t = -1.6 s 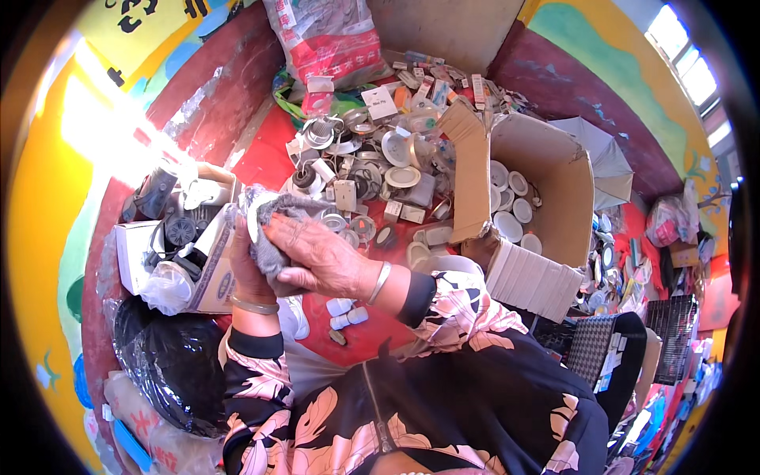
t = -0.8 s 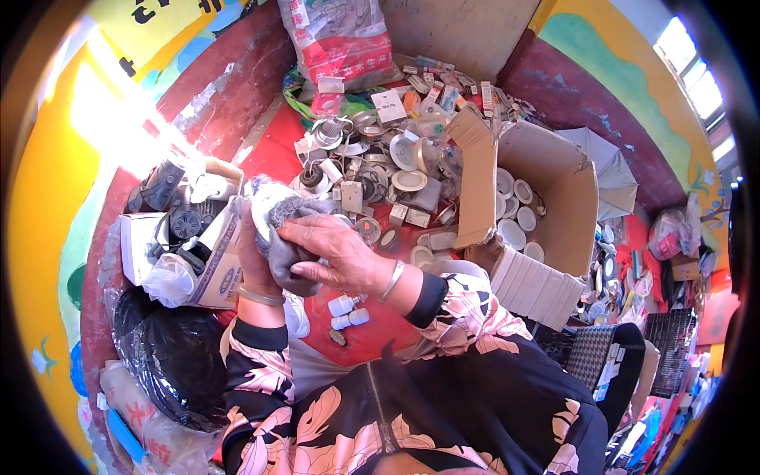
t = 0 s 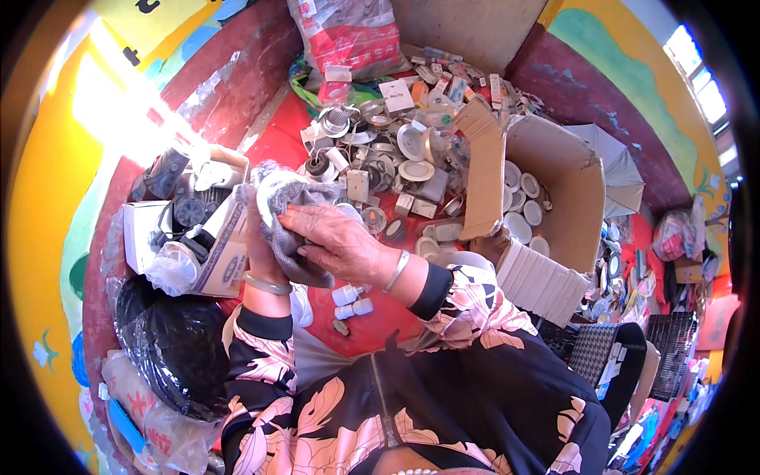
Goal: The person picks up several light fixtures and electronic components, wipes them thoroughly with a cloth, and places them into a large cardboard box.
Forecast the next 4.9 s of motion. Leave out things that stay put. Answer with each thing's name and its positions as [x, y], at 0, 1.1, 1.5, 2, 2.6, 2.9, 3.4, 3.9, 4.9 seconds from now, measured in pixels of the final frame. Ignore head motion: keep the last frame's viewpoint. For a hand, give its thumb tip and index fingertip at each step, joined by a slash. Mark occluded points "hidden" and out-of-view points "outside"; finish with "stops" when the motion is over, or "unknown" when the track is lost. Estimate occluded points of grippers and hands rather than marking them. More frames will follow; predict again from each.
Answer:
gray cleaning cloth: [297, 237] [302, 232] [301, 227] [307, 224] [311, 225] [335, 226] [408, 156] [336, 205] [345, 219]
round downlight wrapped in clear plastic: [271, 196] [268, 199] [268, 200] [273, 198] [275, 197] [277, 194] [306, 205] [320, 203] [328, 195]
left hand: [247, 192]/[288, 180] [255, 195]/[275, 182] [246, 193]/[274, 180] [256, 196]/[276, 184] [270, 193]/[277, 186] [273, 189]/[280, 181] [262, 188]/[302, 165] [315, 200]/[331, 186] [340, 211]/[325, 180]
right hand: [305, 255]/[285, 217] [300, 235]/[292, 199] [305, 249]/[286, 216] [302, 240]/[291, 199] [311, 233]/[303, 207] [356, 192]/[342, 181] [445, 135]/[401, 119] [335, 192]/[331, 163] [325, 205]/[332, 174]

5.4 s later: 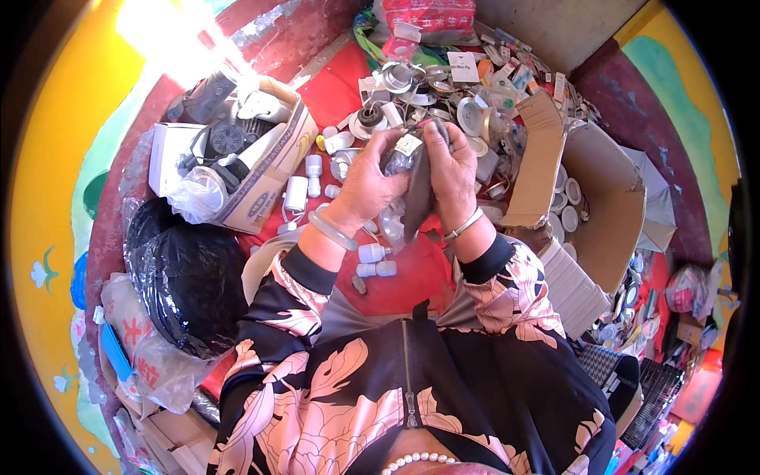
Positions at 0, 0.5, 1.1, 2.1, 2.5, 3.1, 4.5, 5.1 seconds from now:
gray cleaning cloth: [419, 184] [395, 190] [393, 166] [431, 167] [439, 183] [452, 126] [418, 169] [434, 147]
round downlight wrapped in clear plastic: [401, 154] [380, 131] [370, 128] [414, 112] [398, 154] [387, 135] [394, 148] [392, 141]
left hand: [419, 176]/[407, 135] [382, 131]/[381, 125] [372, 126]/[382, 122] [354, 117]/[380, 135] [402, 160]/[395, 114] [409, 152]/[397, 115] [397, 138]/[399, 123] [387, 127]/[394, 117]
right hand: [432, 125]/[423, 132] [405, 138]/[405, 127] [388, 148]/[405, 148] [454, 109]/[440, 113] [437, 119]/[421, 133] [483, 107]/[448, 103] [424, 124]/[417, 115] [446, 118]/[432, 111]

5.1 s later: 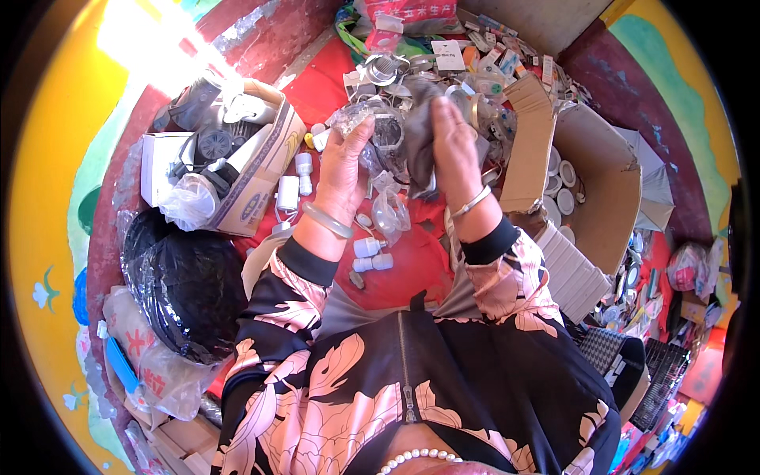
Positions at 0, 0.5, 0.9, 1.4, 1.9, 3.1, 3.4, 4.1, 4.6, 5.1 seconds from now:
gray cleaning cloth: [419, 137] [403, 156] [433, 156] [412, 163] [427, 145] [432, 178] [424, 182] [428, 174] [434, 179] [416, 174]
round downlight wrapped in clear plastic: [375, 133] [378, 137] [393, 140] [387, 140] [355, 118] [391, 109] [378, 119] [340, 109] [369, 129] [418, 88]
left hand: [369, 119]/[376, 109] [379, 129]/[385, 118] [366, 120]/[377, 117] [360, 123]/[381, 115] [323, 114]/[343, 101] [344, 126]/[320, 88] [357, 119]/[343, 95] [330, 114]/[307, 98] [355, 124]/[334, 90] [334, 120]/[332, 112]
right hand: [429, 106]/[415, 100] [414, 113]/[410, 107] [441, 109]/[422, 114] [415, 116]/[408, 108] [449, 110]/[439, 105] [421, 120]/[411, 121] [408, 126]/[398, 125] [418, 123]/[408, 120] [406, 135]/[411, 131] [431, 107]/[421, 118]

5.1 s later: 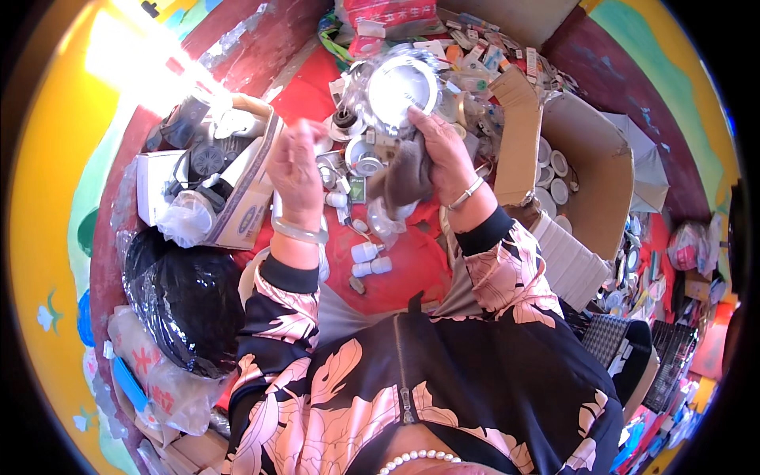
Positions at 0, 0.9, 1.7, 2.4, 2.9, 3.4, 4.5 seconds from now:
gray cleaning cloth: [404, 176] [394, 144] [403, 154] [409, 160] [408, 161] [407, 162] [399, 134]
round downlight wrapped in clear plastic: [399, 90] [573, 127] [573, 203] [570, 209] [570, 209] [570, 209] hidden
left hand: [318, 129]/[317, 122] [387, 131]/[384, 118] [401, 148]/[395, 139] [407, 153]/[400, 145] [408, 156]/[402, 147] [406, 157]/[402, 151] [385, 118]/[392, 112]
right hand: [413, 109]/[404, 120] [582, 144]/[576, 151] [576, 209]/[572, 210] [569, 225]/[568, 231] [546, 202]/[546, 197] [543, 193]/[547, 191] [415, 145]/[404, 104]

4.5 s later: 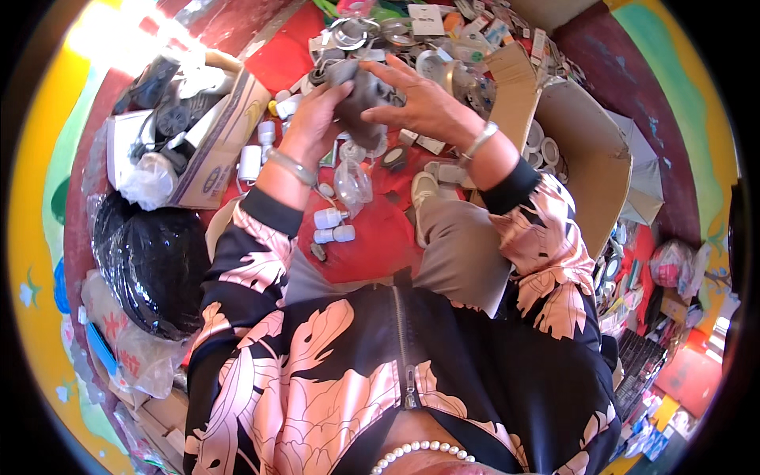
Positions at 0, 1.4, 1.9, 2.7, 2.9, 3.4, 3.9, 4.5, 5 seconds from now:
gray cleaning cloth: [362, 101] [399, 95] [379, 104] [331, 44] [325, 28] [407, 65] [306, 87] [304, 104] [371, 76]
white downlight with finned metal back: hidden [308, 130] [293, 130] [310, 93] [307, 83] [338, 81] [294, 71] [303, 63] [322, 87]
left hand: [347, 82]/[358, 76] [297, 128]/[291, 141] [275, 131]/[279, 132] [303, 63]/[341, 43] [301, 71]/[337, 51] [295, 80]/[331, 68] [276, 76]/[308, 57] [273, 82]/[307, 67] [274, 88]/[315, 68]
right hand: [375, 115]/[370, 67] [436, 68]/[419, 66] [411, 74]/[394, 74] [330, 106]/[331, 48] [316, 124]/[304, 72] [420, 39]/[427, 36] [310, 80]/[317, 38] [308, 95]/[304, 75] [374, 47]/[384, 27]

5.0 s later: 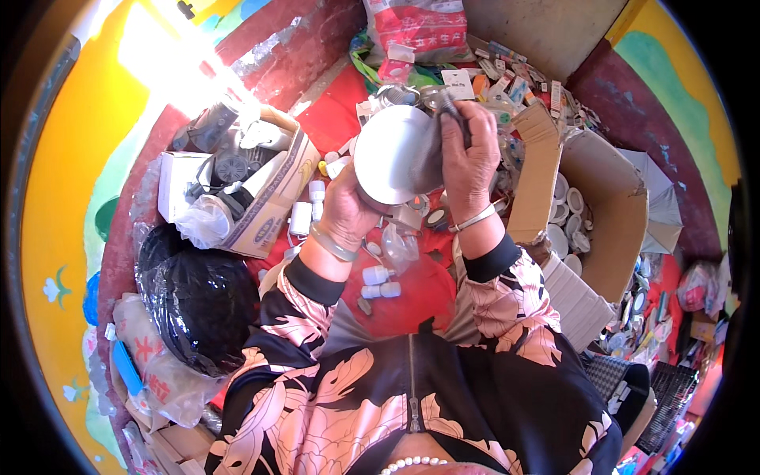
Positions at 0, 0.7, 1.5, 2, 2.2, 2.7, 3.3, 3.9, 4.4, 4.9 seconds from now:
gray cleaning cloth: [437, 148] [386, 144] [388, 137] [439, 161] [450, 149] [426, 187] [430, 138] [414, 146] [420, 144] [442, 150]
white downlight with finned metal back: [395, 154] [373, 151] [355, 140] [339, 130] [358, 140] [377, 184] [381, 152] [365, 155] [381, 163] [362, 140]
left hand: [357, 152]/[388, 138] [363, 155]/[389, 137] [331, 143]/[356, 127] [302, 137]/[331, 114] [316, 144]/[347, 123] [354, 168]/[380, 142] [343, 134]/[398, 135] [352, 144]/[373, 138] [358, 154]/[381, 145] [348, 148]/[362, 129]
right hand: [439, 124]/[447, 107] [384, 166]/[378, 135] [377, 160]/[364, 132] [452, 132]/[432, 119] [471, 123]/[449, 109] [420, 169]/[424, 148] [412, 188]/[400, 175] [399, 202]/[382, 190] [434, 162]/[422, 147] [476, 123]/[455, 115]

